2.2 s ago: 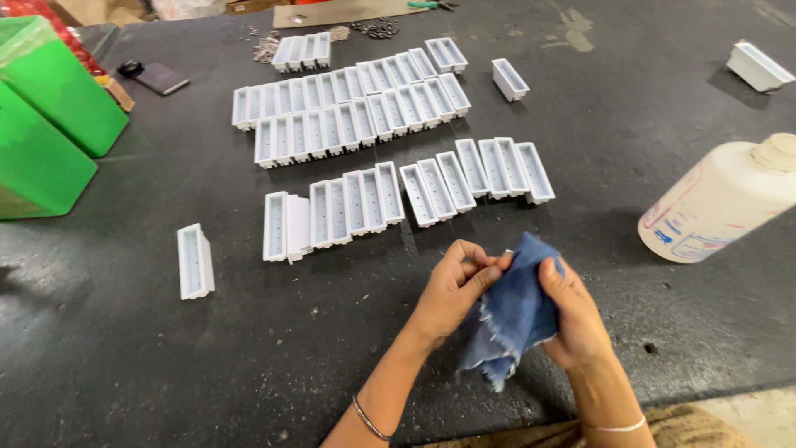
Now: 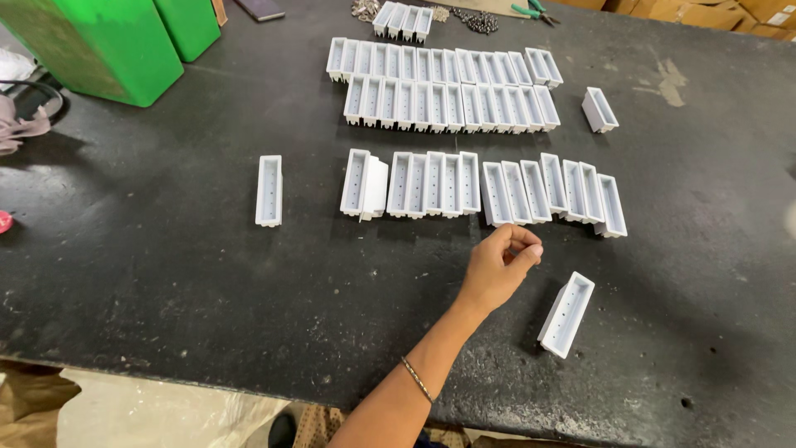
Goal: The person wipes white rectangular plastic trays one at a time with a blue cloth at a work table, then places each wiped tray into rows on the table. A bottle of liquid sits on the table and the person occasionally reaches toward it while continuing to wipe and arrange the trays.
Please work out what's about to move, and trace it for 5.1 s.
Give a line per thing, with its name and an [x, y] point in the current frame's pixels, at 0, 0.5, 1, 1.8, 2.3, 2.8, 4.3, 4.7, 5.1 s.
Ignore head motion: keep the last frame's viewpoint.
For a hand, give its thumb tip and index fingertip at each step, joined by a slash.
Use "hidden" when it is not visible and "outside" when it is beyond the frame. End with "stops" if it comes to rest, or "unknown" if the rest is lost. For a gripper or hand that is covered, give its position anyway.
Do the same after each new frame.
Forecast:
blue cloth: hidden hidden outside [614, 319] [579, 358] [593, 326] [626, 390] [603, 340] [602, 330]
left hand: [536, 250]/[534, 245] [529, 255]/[525, 250] [538, 263]/[534, 260] [565, 304]/[557, 289] [560, 306]/[563, 286] [561, 310]/[565, 284] [539, 320]/[561, 287] [573, 317]/[571, 292] [572, 315]/[572, 295]

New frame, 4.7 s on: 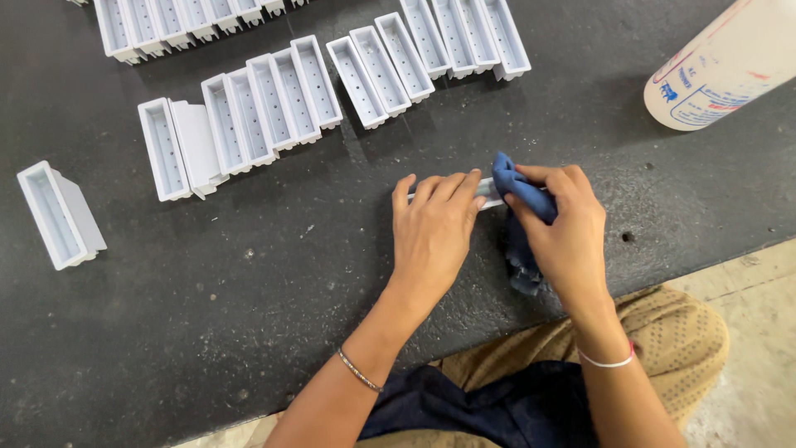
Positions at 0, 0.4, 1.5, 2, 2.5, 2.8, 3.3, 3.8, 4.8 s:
blue cloth: [522, 214] [519, 203] [496, 233] [491, 218] [466, 138] [504, 266] [542, 243] [481, 176] [534, 163]
white plastic tray: [466, 195] [473, 195] [456, 193] [457, 192] [458, 194] [459, 194] [450, 204] [448, 202] [456, 209]
left hand: [485, 202]/[476, 172] [484, 201]/[478, 176] [447, 174]/[420, 143] [447, 174]/[422, 142] [449, 173]/[430, 138] [450, 173]/[429, 139] [455, 197]/[455, 163] [468, 217]/[462, 192] [453, 229]/[460, 176]
right hand: [512, 196]/[523, 167] [508, 187]/[519, 163] [483, 221]/[493, 198] [479, 207]/[488, 191] [456, 140]/[477, 128] [493, 256]/[510, 245] [537, 219]/[557, 211] [472, 173]/[479, 155] [536, 145]/[550, 135]

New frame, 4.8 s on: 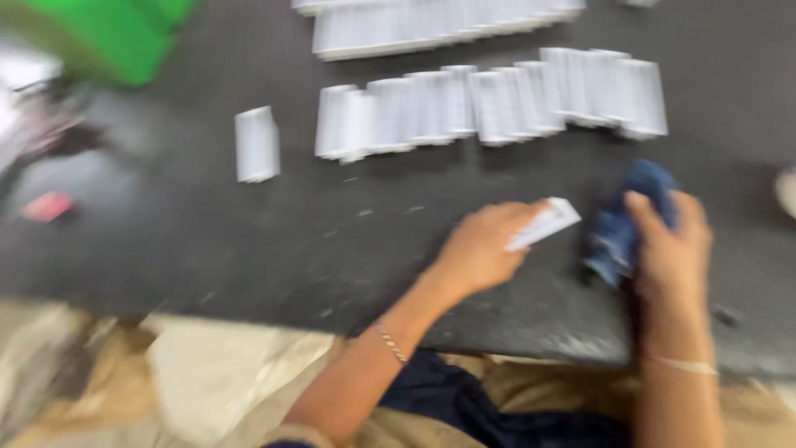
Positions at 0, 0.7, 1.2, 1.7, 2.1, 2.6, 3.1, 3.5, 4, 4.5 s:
blue cloth: [628, 221] [617, 238] [618, 223] [608, 230] [610, 231] [601, 226] [600, 229] [601, 233] [636, 227] [596, 198]
white plastic tray: [537, 225] [294, 149] [278, 115] [295, 46] [305, 8] outside [321, 28] stops
white plastic tray: [257, 144] [253, 139] [257, 117] [276, 48] [289, 11] outside [304, 26] stops
white plastic tray: [460, 101] [460, 101] [460, 101] [460, 101] [460, 101] [460, 101] [460, 101] [472, 147] [564, 218] [562, 213]
left hand: [528, 248]/[550, 201] [312, 173]/[300, 141] [295, 142]/[278, 107] [313, 61]/[300, 41] [331, 6]/[310, 1] outside [465, 136]/[461, 109] [474, 194]/[474, 183] [549, 271]/[544, 253] [547, 265]/[544, 248]
right hand: [635, 205]/[653, 200] [618, 200]/[616, 199] [624, 204]/[634, 201] [611, 208]/[625, 216] [612, 209]/[626, 213] [604, 202]/[618, 199] [600, 205]/[612, 203] [602, 207]/[614, 206] [646, 202]/[663, 199] [589, 178]/[612, 173]

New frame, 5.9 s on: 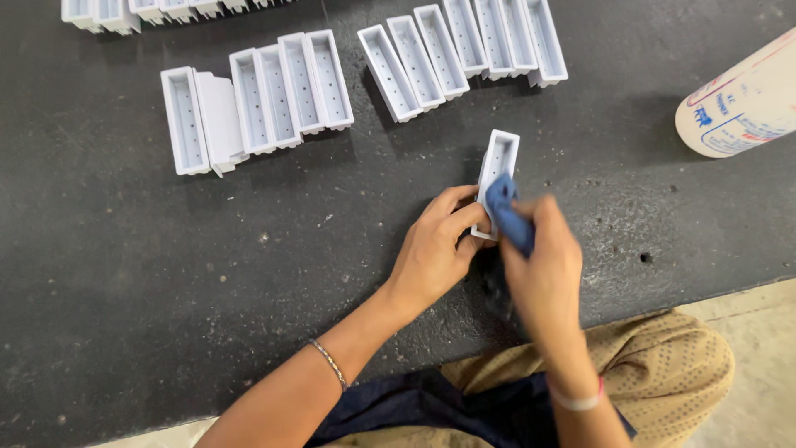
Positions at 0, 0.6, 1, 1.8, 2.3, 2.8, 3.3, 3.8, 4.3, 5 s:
blue cloth: [506, 227] [527, 172] [564, 238] [526, 223] [539, 261] [486, 181] [502, 269] [562, 280] [527, 257] [557, 223]
white plastic tray: [496, 180] [482, 189] [463, 202] [474, 201] [464, 202] [465, 196] [461, 197] [468, 208] [471, 221] [477, 225]
left hand: [477, 240]/[481, 223] [488, 251]/[449, 228] [433, 214]/[436, 179] [478, 215]/[486, 183] [447, 188]/[438, 137] [459, 198]/[432, 150] [456, 191]/[434, 145] [456, 226]/[465, 184] [484, 240]/[489, 207] [485, 240]/[488, 207]
right hand: [505, 221]/[521, 215] [519, 150]/[545, 145] [554, 210]/[581, 203] [514, 206]/[536, 201] [523, 238]/[544, 234] [470, 175]/[492, 167] [489, 258]/[511, 255] [551, 256]/[573, 258] [515, 234]/[540, 231] [551, 194]/[568, 196]

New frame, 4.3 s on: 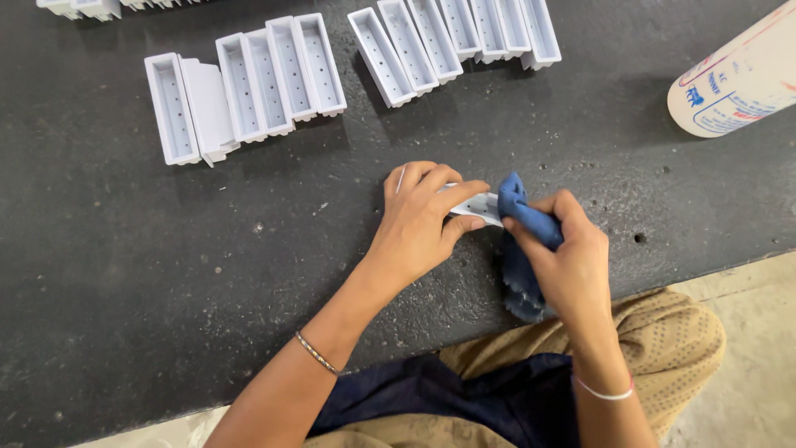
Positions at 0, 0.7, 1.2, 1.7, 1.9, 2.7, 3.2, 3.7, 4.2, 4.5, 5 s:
blue cloth: [522, 239] [551, 205] [578, 191] [552, 211] [554, 209] [565, 195] [570, 197] [532, 225] [492, 163] [498, 234] [497, 158]
white plastic tray: [466, 204] [474, 209] [441, 221] [91, 183] [81, 118] [70, 120] stops
white plastic tray: [173, 108] [173, 108] [173, 108] [173, 108] [173, 108] [226, 254] [463, 193] stops
left hand: [480, 224]/[484, 189] [482, 224]/[484, 190] [399, 246]/[414, 229] [118, 220]/[87, 205] [113, 154]/[73, 134] [233, 282]/[203, 242] [447, 200]/[416, 136] [456, 176]/[441, 137] [459, 176]/[446, 135] stops
right hand: [511, 217]/[536, 213] [546, 176]/[562, 178] [588, 167]/[603, 159] [556, 178]/[556, 176] unknown

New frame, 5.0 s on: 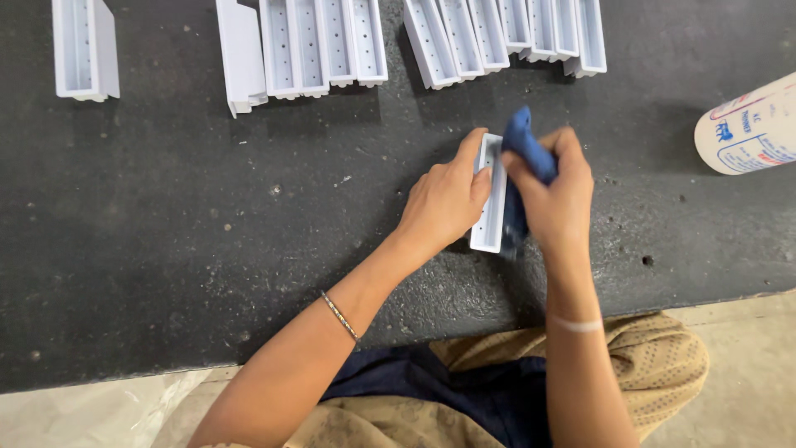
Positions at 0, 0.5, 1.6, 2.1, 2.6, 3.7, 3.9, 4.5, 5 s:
blue cloth: [525, 162] [522, 160] [547, 231] [537, 222] [540, 249] [512, 230] [515, 289] [566, 242] [536, 216]
left hand: [486, 172]/[477, 126] [485, 172]/[477, 124] [508, 212]/[505, 171] [507, 204]/[508, 175] [490, 218]/[516, 189] [479, 170]/[469, 125] [480, 168]/[466, 124] [490, 222]/[503, 166] [500, 211]/[508, 184]
right hand: [509, 160]/[533, 165] [508, 155]/[532, 160] [543, 204]/[565, 209] [529, 197]/[553, 200] [528, 226]/[553, 228] [499, 211]/[526, 217] [500, 278]/[522, 275] [560, 217]/[583, 223] [529, 195]/[556, 202]

